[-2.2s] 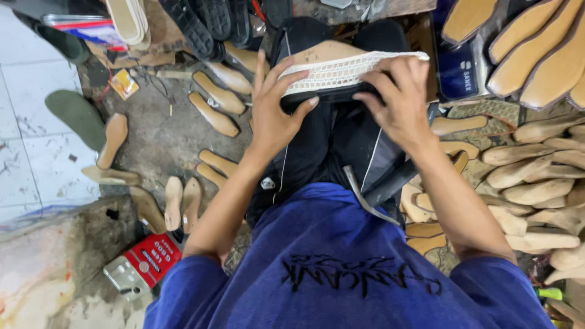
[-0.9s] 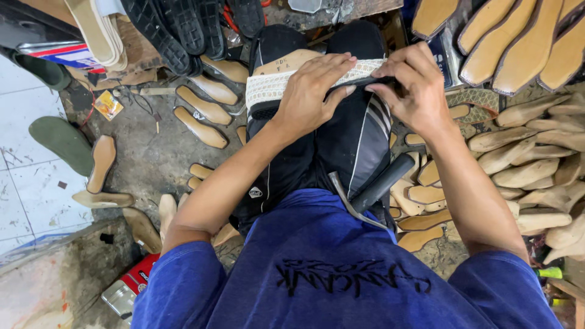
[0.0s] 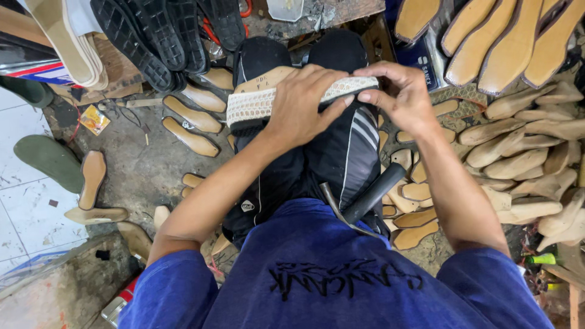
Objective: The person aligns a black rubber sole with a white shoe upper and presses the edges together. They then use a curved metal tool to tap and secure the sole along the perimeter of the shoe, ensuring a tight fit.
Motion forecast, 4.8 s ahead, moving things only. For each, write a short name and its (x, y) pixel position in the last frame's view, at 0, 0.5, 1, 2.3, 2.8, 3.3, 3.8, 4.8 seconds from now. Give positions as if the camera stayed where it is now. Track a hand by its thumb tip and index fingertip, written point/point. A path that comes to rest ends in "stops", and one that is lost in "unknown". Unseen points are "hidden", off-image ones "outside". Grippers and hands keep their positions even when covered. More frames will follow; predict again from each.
white woven shoe with black sole on a wooden last: (297, 99) (309, 70) (301, 86) (312, 96) (299, 97) (283, 97) (288, 95) (294, 96)
left hand: (348, 100)/(345, 75) (342, 71)/(334, 39) (308, 106)/(296, 72) (319, 131)/(310, 109) (295, 127)/(286, 102) (272, 127)/(263, 104) (286, 122)/(278, 101) (306, 120)/(311, 102)
right hand: (357, 97)/(357, 74) (344, 77)/(365, 16) (311, 108)/(329, 82) (322, 120)/(332, 111) (306, 123)/(319, 109) (295, 124)/(303, 109) (297, 122)/(303, 110) (341, 105)/(343, 89)

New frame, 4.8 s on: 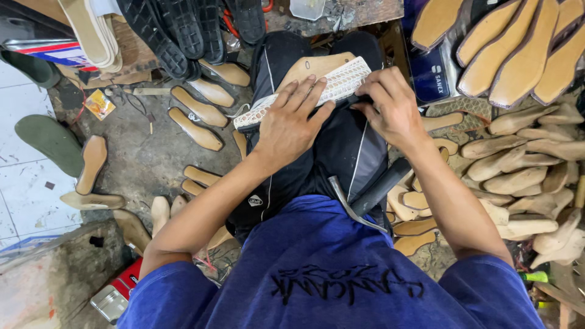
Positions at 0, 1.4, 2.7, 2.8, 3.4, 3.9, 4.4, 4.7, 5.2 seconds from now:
white woven shoe with black sole on a wooden last: (311, 93) (313, 90) (315, 86) (317, 85) (322, 81) (314, 91) (317, 86) (309, 84) (297, 88)
left hand: (320, 118)/(327, 101) (336, 104)/(330, 95) (322, 101)/(315, 83) (316, 105)/(308, 82) (318, 109)/(313, 76) (349, 98)/(343, 70) (310, 117)/(306, 80) (296, 111)/(293, 83) (258, 107)/(256, 85)
right hand: (356, 107)/(360, 90) (352, 103)/(353, 77) (334, 98)/(343, 80) (333, 102)/(337, 78) (342, 107)/(355, 61) (364, 95)/(366, 70) (336, 112)/(332, 71) (306, 108)/(300, 77) (329, 110)/(307, 60)

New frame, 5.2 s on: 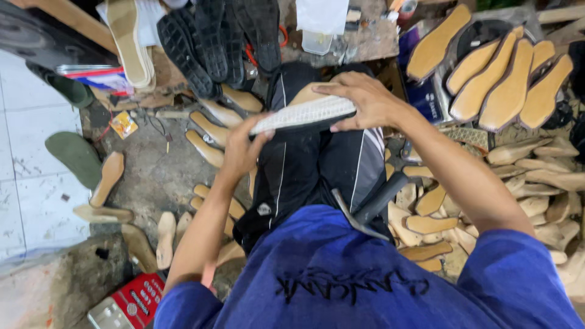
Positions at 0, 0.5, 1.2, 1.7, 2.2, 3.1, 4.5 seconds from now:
white woven shoe with black sole on a wooden last: (306, 111) (290, 117) (314, 148) (321, 172) (323, 180) (328, 182) (332, 187)
curved metal hammer with black handle: (364, 215) (364, 215) (370, 220) (382, 172) (374, 167) (368, 158) (371, 141)
left hand: (271, 127)/(271, 108) (225, 66)/(287, 43) (293, 82)/(325, 80) (331, 107)/(348, 119) (328, 108)/(350, 135) (333, 115)/(355, 141) (336, 123)/(357, 146)
right hand: (334, 132)/(315, 89) (310, 156)/(307, 134) (379, 231)/(364, 213) (374, 168)/(368, 156) (357, 166)/(355, 159) (359, 148)/(352, 146) (358, 140)/(353, 137)

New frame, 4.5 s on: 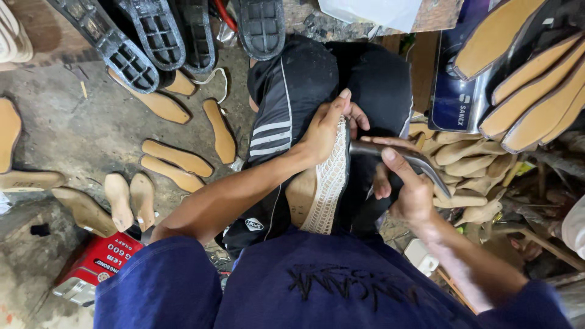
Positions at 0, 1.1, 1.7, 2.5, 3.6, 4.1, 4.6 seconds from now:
white woven shoe with black sole on a wooden last: (326, 178) (322, 167) (403, 176) (371, 208) (360, 200) (329, 187) (343, 149)
curved metal hammer with black handle: (398, 163) (418, 135) (455, 262) (467, 307) (475, 302) (394, 273) (408, 264)
left hand: (342, 93)/(362, 125) (342, 71)/(361, 100) (491, 132)/(491, 136) (445, 216)/(432, 207) (422, 227)/(414, 220) (327, 183)/(281, 157) (349, 164)/(347, 144)
right hand: (381, 155)/(371, 143) (379, 125)/(370, 111) (448, 229)/(451, 193) (428, 256)/(432, 234) (426, 253)/(425, 231) (387, 242)/(379, 220) (395, 245)/(387, 225)

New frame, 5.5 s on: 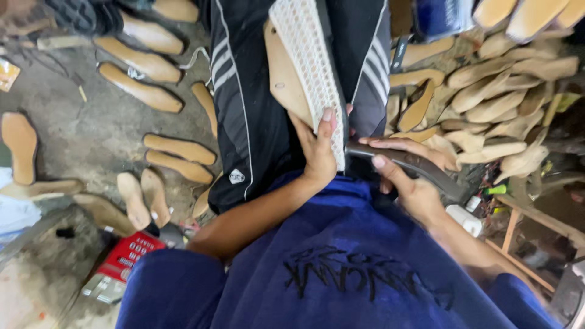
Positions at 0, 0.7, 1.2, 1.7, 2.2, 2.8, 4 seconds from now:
white woven shoe with black sole on a wooden last: (311, 80) (312, 77) (313, 83) (315, 87) (317, 89) (312, 81) (310, 119)
curved metal hammer with black handle: (402, 164) (400, 144) (401, 131) (403, 109) (397, 80) (384, 54) (400, 110)
left hand: (329, 112)/(298, 89) (331, 119)/(297, 94) (334, 122)/(302, 96) (337, 126)/(301, 100) (340, 126)/(304, 99) (331, 118)/(316, 92) (322, 75)/(325, 58)
right hand: (378, 159)/(373, 147) (380, 137)/(373, 127) (380, 123)/(373, 115) (379, 104)/(371, 99) (370, 76)/(365, 70) (366, 43)/(358, 38) (376, 114)/(373, 101)

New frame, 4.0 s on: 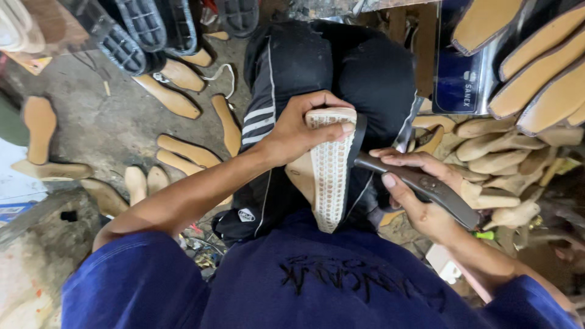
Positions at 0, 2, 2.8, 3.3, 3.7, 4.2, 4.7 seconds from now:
white woven shoe with black sole on a wooden last: (327, 167) outside (438, 19) (360, 3) (310, 120) (308, 135) (315, 152)
curved metal hammer with black handle: (413, 183) (356, 304) (356, 304) (356, 304) (359, 246) (403, 221) (406, 150)
left hand: (346, 130)/(351, 113) outside (427, 43)/outside (327, 19)/outside (292, 131)/(309, 86) (319, 83)/(327, 74) (332, 112)/(341, 100)

